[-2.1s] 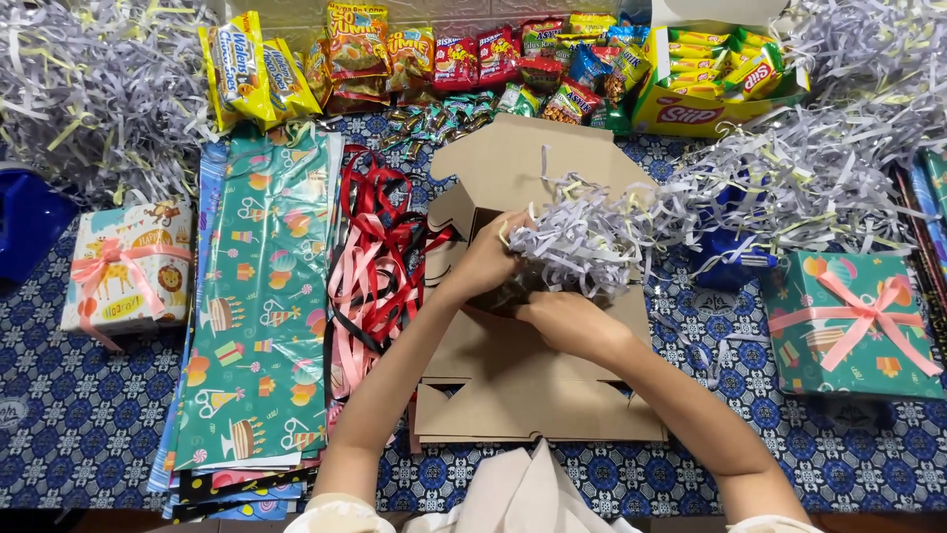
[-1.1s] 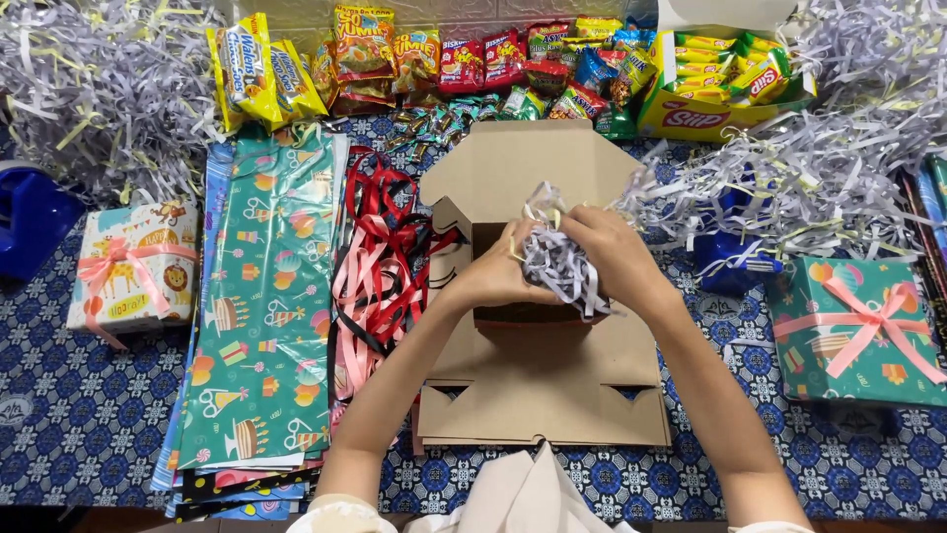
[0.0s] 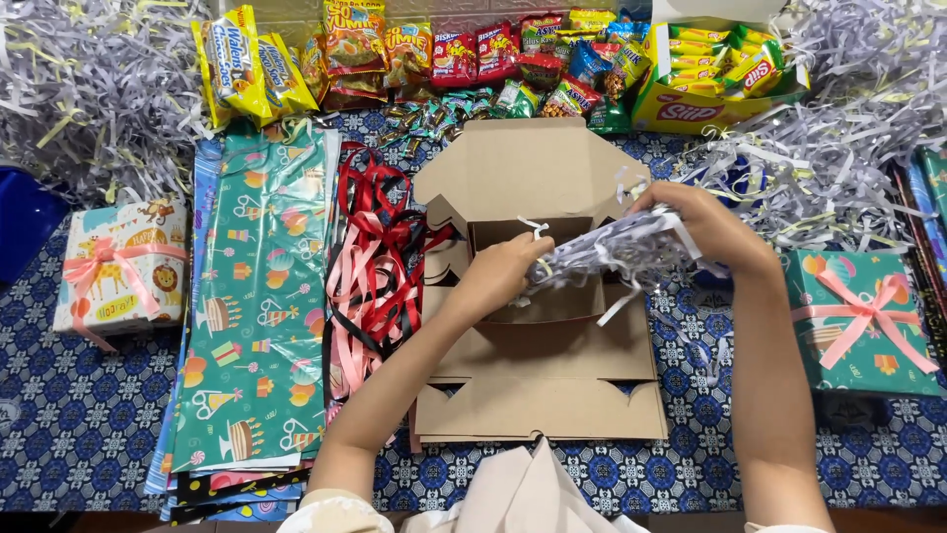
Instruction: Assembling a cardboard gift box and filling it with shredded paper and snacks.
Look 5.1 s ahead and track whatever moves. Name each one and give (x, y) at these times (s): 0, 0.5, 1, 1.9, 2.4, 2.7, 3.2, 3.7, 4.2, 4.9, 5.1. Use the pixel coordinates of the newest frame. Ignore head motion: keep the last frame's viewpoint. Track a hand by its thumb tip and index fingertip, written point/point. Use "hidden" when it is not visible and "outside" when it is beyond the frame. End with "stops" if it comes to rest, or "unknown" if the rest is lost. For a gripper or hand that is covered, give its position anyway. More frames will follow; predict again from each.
handful of shredded paper: (570, 264) (556, 271) (565, 276) (574, 272) (567, 275) (567, 267) (535, 265) (551, 289) (550, 286) (550, 282) (534, 275)
long clump of shredded paper: (651, 237) (802, 163) hidden hidden hidden hidden hidden hidden hidden hidden hidden
left hand: (514, 274)/(548, 250) (521, 273)/(536, 264) (504, 275)/(520, 270) (515, 280)/(530, 275) (516, 277)/(537, 269) (526, 284)/(563, 224) (543, 235)/(533, 167) (559, 266)/(557, 247) (527, 281)/(550, 267) (575, 269)/(581, 222) (556, 310)/(572, 280)
right hand: (647, 230)/(634, 216) (858, 140)/(832, 115) unknown

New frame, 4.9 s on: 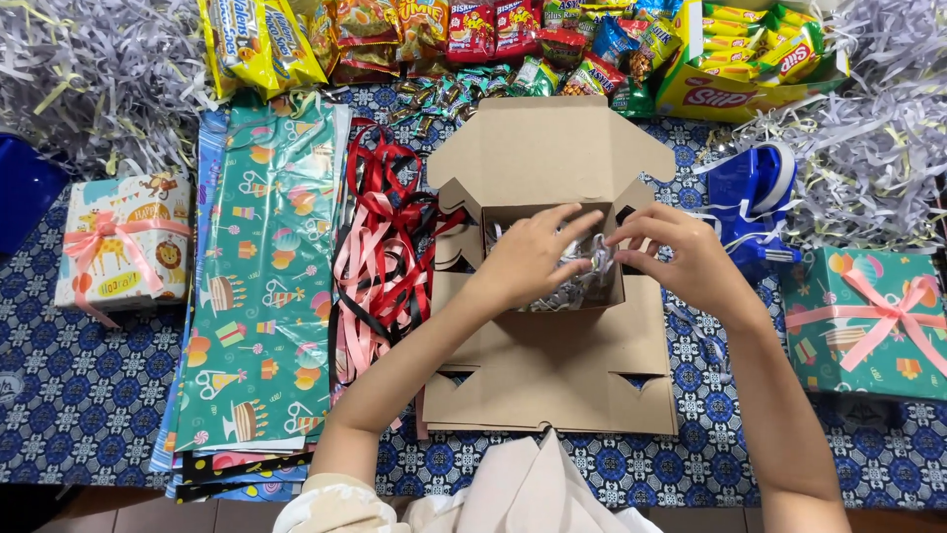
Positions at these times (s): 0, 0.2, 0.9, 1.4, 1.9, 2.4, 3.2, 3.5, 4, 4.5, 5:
brown cardboard gift box: (550, 258) (550, 258) (550, 258) (550, 258) (550, 258) (550, 258) (550, 258) (534, 263) stops
handful of shredded paper: (565, 272) (548, 265) (542, 272) (542, 271) (531, 268) (537, 268) (536, 268) (533, 261) (529, 277) stops
left hand: (591, 260)/(598, 211) (568, 301)/(585, 271) (513, 268)/(522, 249) (514, 255)/(516, 244) (515, 298)/(522, 287) (511, 307)/(513, 303) (530, 287)/(519, 279) (486, 282)/(493, 261) (473, 285)/(478, 258) (472, 279)/(479, 255) (482, 282)/(479, 258)
right hand: (616, 258)/(611, 240) (601, 261)/(595, 247) (568, 284)/(554, 244) (561, 264)/(561, 246) (548, 306)/(545, 298) (557, 303)/(558, 314) (551, 294)/(551, 291) (501, 303)/(509, 301) (495, 268)/(487, 258) (527, 266)/(510, 247) (541, 294)/(520, 274)

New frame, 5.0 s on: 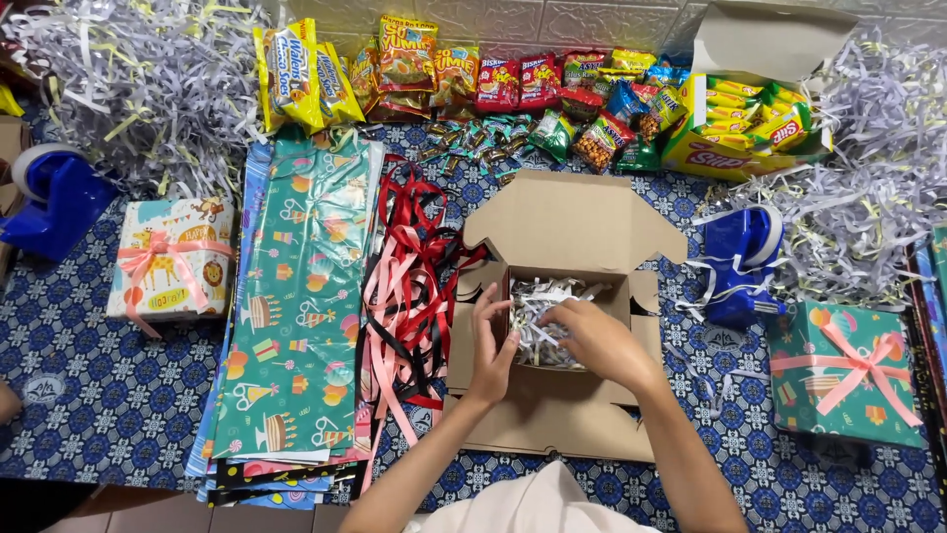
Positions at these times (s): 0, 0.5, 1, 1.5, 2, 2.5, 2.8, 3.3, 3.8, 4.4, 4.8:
handful of shredded paper: (553, 321) (555, 316) (568, 326) (561, 317) (561, 306) (565, 311) (570, 308) (560, 310) (555, 319) (548, 323) (554, 329)
left hand: (516, 329)/(513, 305) (529, 334)/(545, 312) (552, 320)/(559, 306) (529, 322)/(538, 296) (539, 334)/(552, 316) (528, 290)/(544, 287) (527, 281)/(537, 281) (517, 292)/(503, 257) (507, 293)/(508, 262) (511, 296)/(509, 265) (547, 317)/(550, 281)
right hand: (570, 343)/(550, 322) (573, 335)/(565, 311) (587, 313)/(581, 306) (579, 335)/(574, 297) (579, 348)/(569, 344) (530, 335)/(523, 331) (525, 336)/(517, 331) (515, 347)/(513, 343) (535, 336)/(517, 300) (569, 338)/(560, 303) (568, 339)/(573, 288)

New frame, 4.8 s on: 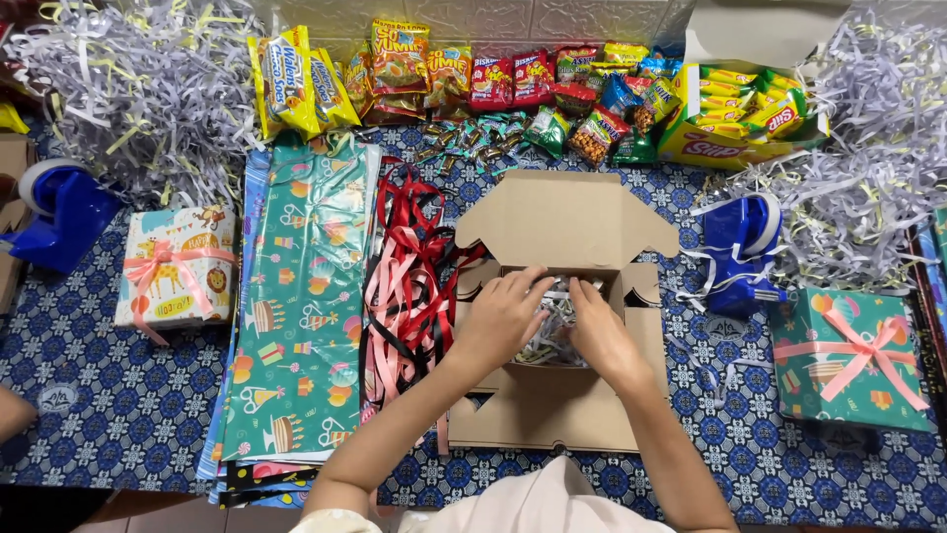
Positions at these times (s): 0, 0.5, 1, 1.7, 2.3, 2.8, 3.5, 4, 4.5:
handful of shredded paper: (553, 321) (559, 317) (560, 307) (569, 315) (561, 321) (560, 300) (550, 302) stops
left hand: (546, 309)/(548, 274) (538, 336)/(532, 295) (539, 336)/(539, 311) (553, 336)/(561, 324) (539, 310)/(541, 305) (540, 341)/(539, 328) (542, 300)/(539, 275) (512, 300)/(511, 250) (503, 293)/(500, 252)
right hand: (568, 331)/(572, 280) (572, 341)/(575, 278) (572, 343)/(562, 328) (579, 302)/(568, 278) (569, 309)/(557, 295) (574, 350)/(573, 351) (590, 291)/(592, 270) (594, 311)/(619, 252) (607, 305)/(637, 258)

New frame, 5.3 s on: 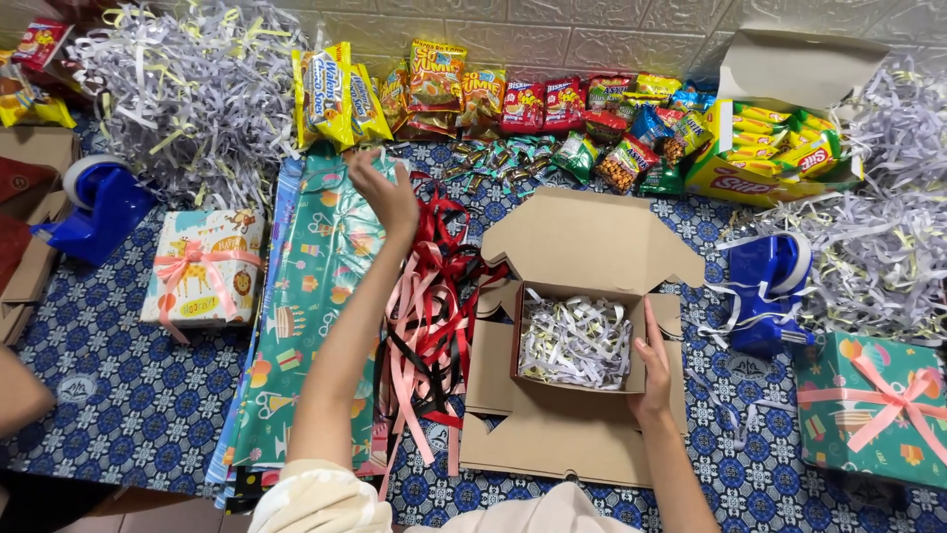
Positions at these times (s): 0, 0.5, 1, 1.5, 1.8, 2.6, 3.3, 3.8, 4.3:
yellow Walens Choco Soes snack pack: (324, 96) (328, 89) (306, 85) (554, 301) (593, 334) (628, 355) (614, 347) stops
left hand: (397, 159)/(380, 151) (348, 111)/(303, 99) (334, 110)/(293, 111) (543, 315)/(531, 294) (586, 351)/(566, 316) (599, 377)/(584, 345) (588, 347)/(574, 335) (584, 334)/(571, 331) (580, 336)/(569, 329)
right hand: (648, 341)/(657, 303) (641, 334)/(655, 295) (667, 339)/(676, 298) (587, 411)/(601, 347) (593, 380)/(616, 338) (633, 370)/(647, 341) (652, 346)/(648, 335) (587, 394)/(613, 313) (601, 387)/(612, 318)

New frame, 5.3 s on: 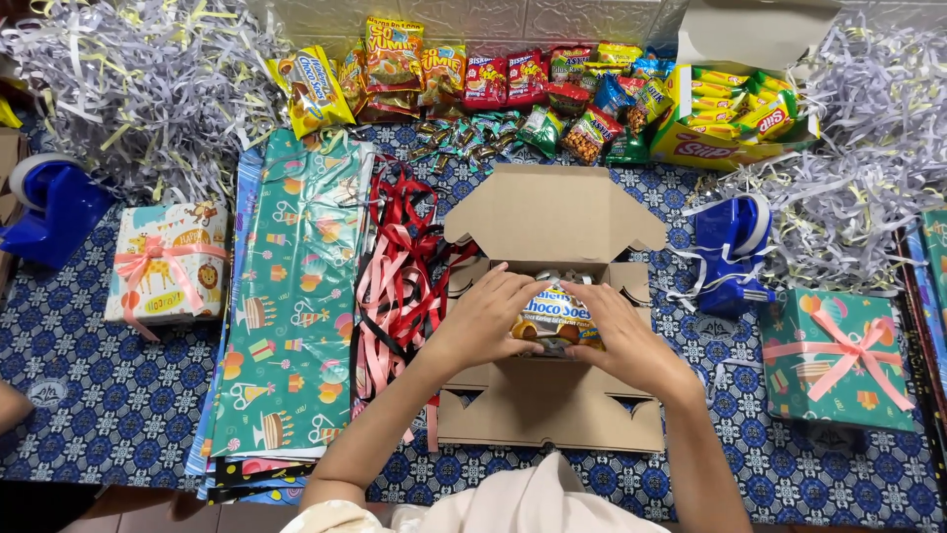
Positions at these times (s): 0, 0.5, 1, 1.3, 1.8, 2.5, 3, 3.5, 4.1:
yellow Walens Choco Soes snack pack: (555, 315) (545, 317) (540, 322) (539, 322) (542, 323) (539, 329) (549, 333) stops
left hand: (538, 352)/(547, 284) (528, 347)/(542, 292) (501, 311)/(515, 286) (497, 309)/(509, 278) (539, 383)/(504, 312) (536, 371)/(527, 335) (518, 377)/(542, 314) (526, 360)/(537, 314) (512, 347)/(540, 308)
right hand: (574, 353)/(567, 287) (567, 339)/(548, 294) (563, 346)/(547, 304) (557, 359)/(546, 312) (545, 349)/(529, 310) (542, 354)/(529, 316) (549, 396)/(553, 313) (554, 365)/(543, 321) (562, 375)/(553, 318)

